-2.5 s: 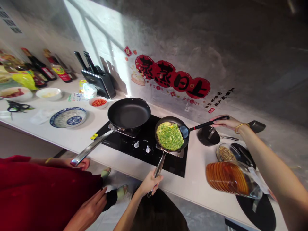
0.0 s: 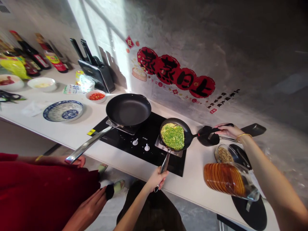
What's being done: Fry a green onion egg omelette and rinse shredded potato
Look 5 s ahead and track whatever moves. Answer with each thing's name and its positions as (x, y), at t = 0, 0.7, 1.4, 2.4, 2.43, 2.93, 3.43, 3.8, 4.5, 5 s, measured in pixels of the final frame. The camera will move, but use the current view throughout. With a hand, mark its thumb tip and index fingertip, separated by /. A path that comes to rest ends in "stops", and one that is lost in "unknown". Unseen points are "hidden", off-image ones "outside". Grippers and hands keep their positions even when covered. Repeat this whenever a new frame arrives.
black spatula with red ring: (206, 132) (205, 132) (206, 129) (204, 131) (204, 131) (201, 129) (202, 130) (202, 131) (199, 130) (205, 133)
right hand: (218, 128)/(216, 127) (220, 129)/(217, 127) (223, 127)/(220, 125) (215, 128)/(213, 126) (215, 128)/(213, 126) (215, 127)/(213, 125) (217, 127)/(215, 125) (217, 129)/(215, 126) (202, 127)/(200, 126) (213, 127)/(212, 126)

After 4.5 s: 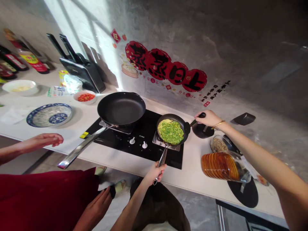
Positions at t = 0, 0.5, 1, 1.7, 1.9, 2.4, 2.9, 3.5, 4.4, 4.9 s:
black spatula with red ring: (193, 123) (199, 125) (191, 125) (194, 138) (194, 132) (195, 140) (195, 142) (202, 145) (207, 151) (202, 142)
left hand: (168, 164)/(163, 166) (168, 164)/(163, 166) (168, 164)/(164, 167) (169, 164)/(164, 167) (169, 164)/(164, 167) (169, 164)/(164, 167) (170, 164)/(163, 164) (164, 166)/(162, 163) (176, 162)/(174, 161) (191, 155)/(192, 157)
right hand: (196, 120)/(194, 119) (207, 119)/(206, 118) (191, 118)/(192, 121) (205, 133)/(204, 133) (200, 126)/(199, 126) (204, 135)/(202, 134) (206, 140)/(205, 139) (213, 143)/(213, 143) (220, 158)/(219, 158) (213, 142)/(209, 141)

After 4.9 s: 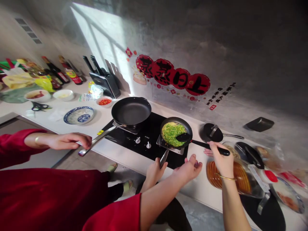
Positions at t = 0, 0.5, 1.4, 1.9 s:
small black frying pan with omelette: (176, 133) (178, 135) (165, 155) hidden
left hand: (189, 156)/(189, 158) (198, 155)/(194, 151) (177, 173)/(180, 169) unknown
right hand: (210, 143)/(208, 144) (206, 157)/(206, 151) outside/(152, 229) outside

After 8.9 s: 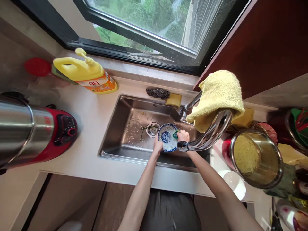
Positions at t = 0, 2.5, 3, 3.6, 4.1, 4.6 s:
wide blue-and-white porcelain dish: (168, 137) (167, 140) (173, 140) (189, 151) (215, 163) (224, 177)
green scouring pad: (176, 135) (192, 147) (192, 147) hidden hidden hidden
left hand: (165, 138)/(160, 131) (173, 148)/(174, 140) (180, 149)/(182, 147) (180, 141)/(180, 138) (203, 150)/(204, 146) (206, 161)/(212, 157)

